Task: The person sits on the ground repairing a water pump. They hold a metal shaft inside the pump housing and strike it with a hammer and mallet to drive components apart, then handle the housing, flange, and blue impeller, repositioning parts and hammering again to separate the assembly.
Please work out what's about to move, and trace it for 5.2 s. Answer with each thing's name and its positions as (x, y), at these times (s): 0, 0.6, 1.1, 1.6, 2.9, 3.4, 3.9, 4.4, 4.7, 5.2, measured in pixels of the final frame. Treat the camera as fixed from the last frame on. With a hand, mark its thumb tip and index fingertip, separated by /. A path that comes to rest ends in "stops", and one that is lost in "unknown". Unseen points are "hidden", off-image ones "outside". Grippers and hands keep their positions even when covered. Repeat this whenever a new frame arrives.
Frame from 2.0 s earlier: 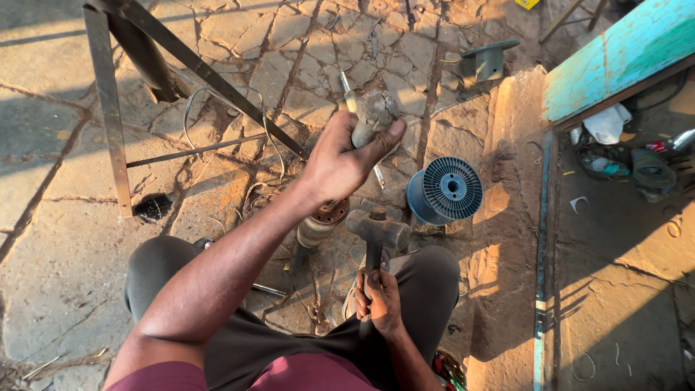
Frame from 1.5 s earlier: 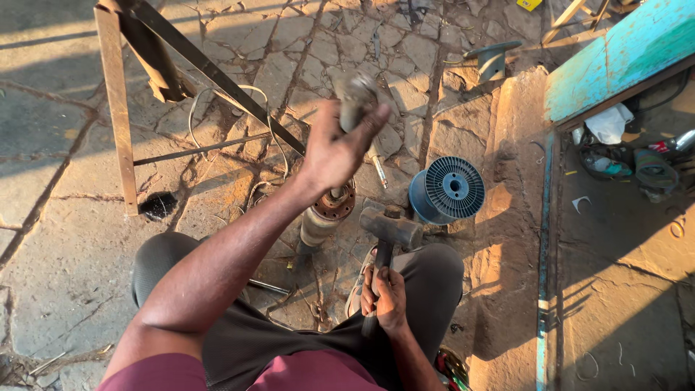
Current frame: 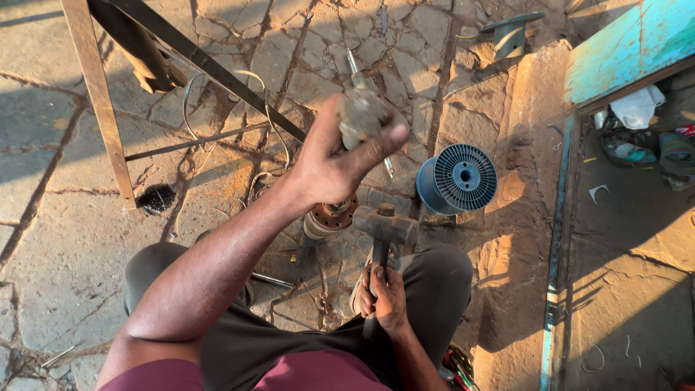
wooden-handled hammer: (381, 245) (389, 251) (394, 257) (390, 263) (433, 263) (439, 162) (547, 180) (472, 95) (577, 172) (615, 186)
long mushroom-headed steel rod: (356, 136) (208, 179) (270, 271) (289, 275) stops
short steel punch: (271, 280) (271, 280) (273, 288) (274, 293) (338, 177) (362, 163) stops
left hand: (401, 140)/(388, 139) (227, 130)/(227, 131) (266, 235)/(258, 255) (269, 276)/(265, 286) (348, 180)/(345, 186) (368, 174)/(361, 185) (367, 173)/(358, 187) stops
right hand: (381, 272)/(367, 283) (393, 273)/(373, 274) (410, 269)/(383, 288) (407, 268)/(381, 287) (408, 282)/(404, 278) (445, 190)/(435, 213) (524, 92)/(500, 130) (487, 119)/(499, 180) (570, 73)/(540, 139) (551, 61)/(535, 108)

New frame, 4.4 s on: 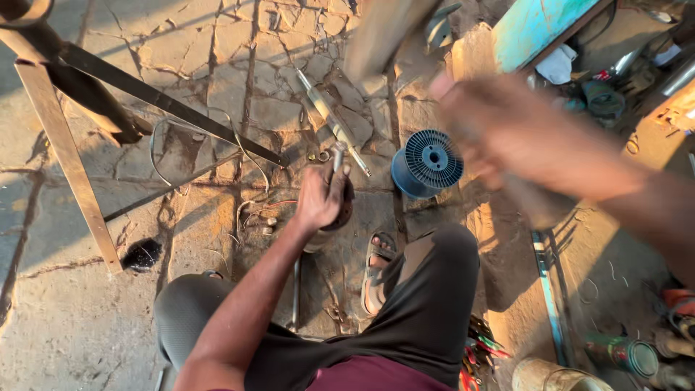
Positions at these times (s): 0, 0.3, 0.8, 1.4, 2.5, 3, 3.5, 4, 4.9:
wooden-handled hammer: (429, 71) (525, 108) (554, 111) (496, 94) (479, 99) (456, 173) (400, 209) (518, 195) (453, 177)
short steel punch: (337, 162) (340, 161) (340, 161) (339, 161) (338, 160) (332, 169) (338, 199) (348, 194) (344, 188)
left hand: (347, 166)/(344, 182) (348, 167)/(345, 186) (347, 166)/(344, 183) (347, 167)/(343, 185) (346, 168)/(343, 187) (345, 180)/(344, 186) (347, 203)/(348, 187) (353, 198)/(353, 180) (348, 199)/(349, 177)
right hand: (447, 86)/(469, 135) (500, 32)/(492, 92) (483, 27)/(481, 68) (474, 19)/(459, 72) (442, 75)/(447, 121) (459, 206)/(462, 229) (404, 236)/(406, 232) (438, 223)/(453, 219) (429, 208)/(434, 213)

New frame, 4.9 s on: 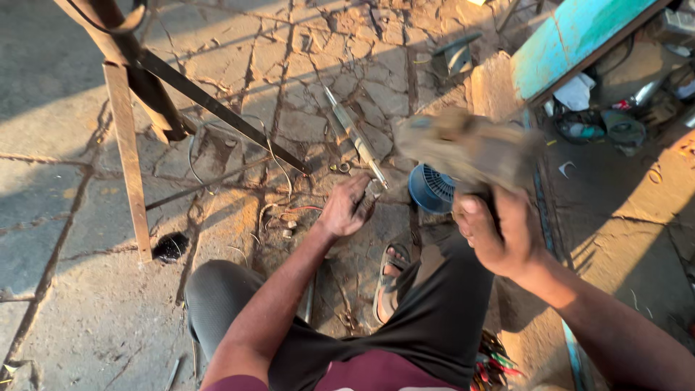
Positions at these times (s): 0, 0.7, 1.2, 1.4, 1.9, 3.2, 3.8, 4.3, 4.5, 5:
wooden-handled hammer: (475, 174) (412, 187) (434, 180) (406, 195) (447, 184) (366, 298) stops
short steel punch: (367, 193) (362, 197) (366, 195) (362, 195) (332, 168) (225, 186) (270, 262) (259, 260) (255, 247) (273, 267)
cylindrical metal pump housing: (340, 238) (340, 238) (340, 238) (340, 238) (340, 238) (340, 238) (344, 218) stops
rusty round flange with holes: hidden hidden hidden hidden (356, 201) (263, 187) (279, 264) (277, 257) (278, 237) (284, 272)
left hand: (371, 202)/(373, 182) (367, 202)/(373, 183) (368, 203)/(371, 185) (364, 204)/(369, 181) (345, 165)/(350, 173) (249, 172)/(244, 185) (280, 246)/(264, 264) (266, 243)/(260, 270) (266, 223)/(264, 246) (290, 251)/(265, 261)
right hand: (451, 204)/(454, 211) (422, 215)/(436, 221) (436, 212)/(438, 215) (415, 218)/(433, 222) (448, 206)/(439, 220) (370, 219)/(377, 204) (351, 253)/(349, 187) (350, 255)/(352, 185) (350, 246)/(352, 174) (343, 219)/(350, 183)

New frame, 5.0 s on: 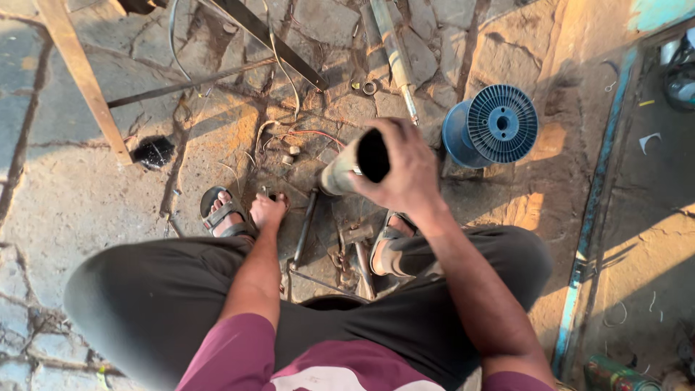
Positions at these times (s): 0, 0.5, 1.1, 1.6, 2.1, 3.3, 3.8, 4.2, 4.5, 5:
short steel punch: (266, 195) (244, 182) stops
cylindrical metal pump housing: (354, 165) (404, 165) (409, 201) (408, 199) (359, 191) (259, 135) (344, 175) (399, 225) (385, 221) (377, 172)
left hand: (288, 181)/(258, 186) (341, 171)/(350, 186) (361, 152)/(374, 167) (347, 159)/(378, 161) (321, 159)/(340, 150) (309, 189)/(241, 130) (299, 133)/(310, 125) (349, 171)/(373, 176) (341, 174)/(366, 178) (338, 150)/(367, 154)
right hand: (354, 169)/(372, 121) (449, 157)/(482, 134) (470, 208)/(479, 203) (496, 213)/(483, 217) (409, 271)/(409, 214) (311, 195)/(289, 155) (391, 236)/(400, 216) (413, 224)/(430, 240) (402, 204)/(425, 231) (371, 185)/(401, 116)

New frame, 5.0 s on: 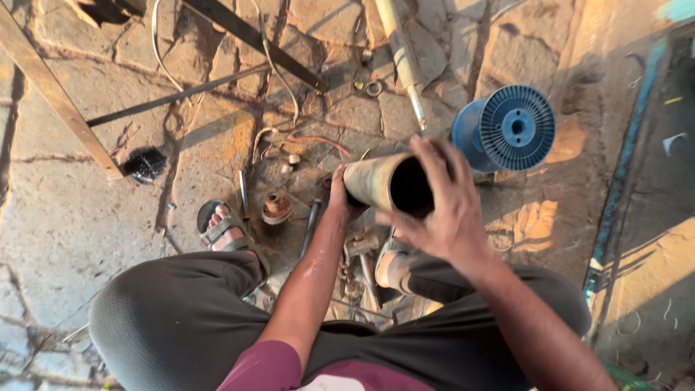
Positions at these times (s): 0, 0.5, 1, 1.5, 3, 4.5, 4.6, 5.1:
cylindrical metal pump housing: (382, 184) (391, 176) (376, 198) (393, 203) (382, 210) (363, 202) stops
rusty round flange with holes: (276, 207) (276, 207) hidden hidden (278, 166) (399, 210) (400, 210) (404, 221)
small brass bushing: (366, 58) (366, 58) (366, 58) (345, 101) hidden hidden hidden hidden
left hand: (341, 160)/(372, 163) (321, 185)/(311, 185) (367, 66)/(361, 64) (347, 98)/(341, 100) (270, 146)/(259, 146) (263, 141)/(253, 110) stops
right hand: (379, 223)/(413, 148) (407, 218)/(404, 164) (411, 253)/(398, 242) (440, 250)/(428, 241) (406, 186)/(421, 147) (393, 240)/(410, 170) (392, 239)/(410, 169) (392, 262)/(412, 174)

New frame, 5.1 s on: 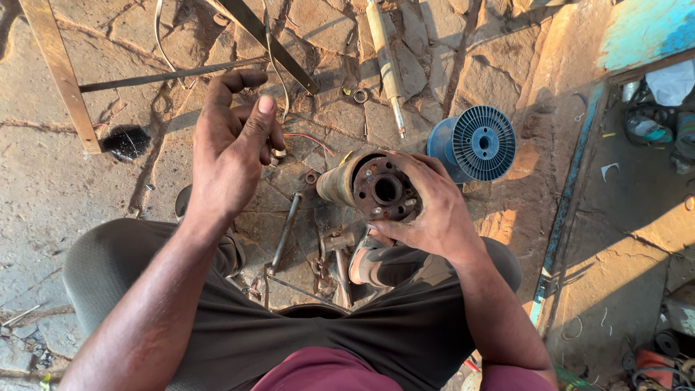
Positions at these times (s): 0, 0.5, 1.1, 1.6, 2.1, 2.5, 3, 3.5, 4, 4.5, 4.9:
wooden-handled hammer: (342, 264) (342, 264) (352, 284) (336, 261) (338, 255) (410, 271) (621, 210) hidden outside (576, 250) hidden
long mushroom-headed steel rod: (286, 231) (286, 231) (284, 232) (258, 103) (411, 135) (440, 184) (447, 170) (462, 155) (461, 168) (441, 201) (459, 188)
cylindrical metal pump housing: (345, 182) (356, 174) (356, 174) (356, 174) (356, 174) (356, 174) (351, 211) (352, 212) (348, 218) hidden hidden
left hand: (270, 99)/(264, 77) (272, 147)/(254, 154) (290, 221)/(285, 222) (237, 81)/(251, 102) (422, 141)/(410, 156) (462, 187)/(443, 188) (462, 167)/(431, 181) (470, 160)/(441, 170) (469, 168)/(434, 177) (468, 191)/(461, 183) (471, 182)/(449, 184)
right hand: (371, 235)/(393, 156) (377, 236)/(411, 165) (352, 292)/(353, 277) (333, 263)/(336, 260) (318, 243)/(323, 258) (403, 266)/(399, 273) (647, 334)/(631, 309) unknown

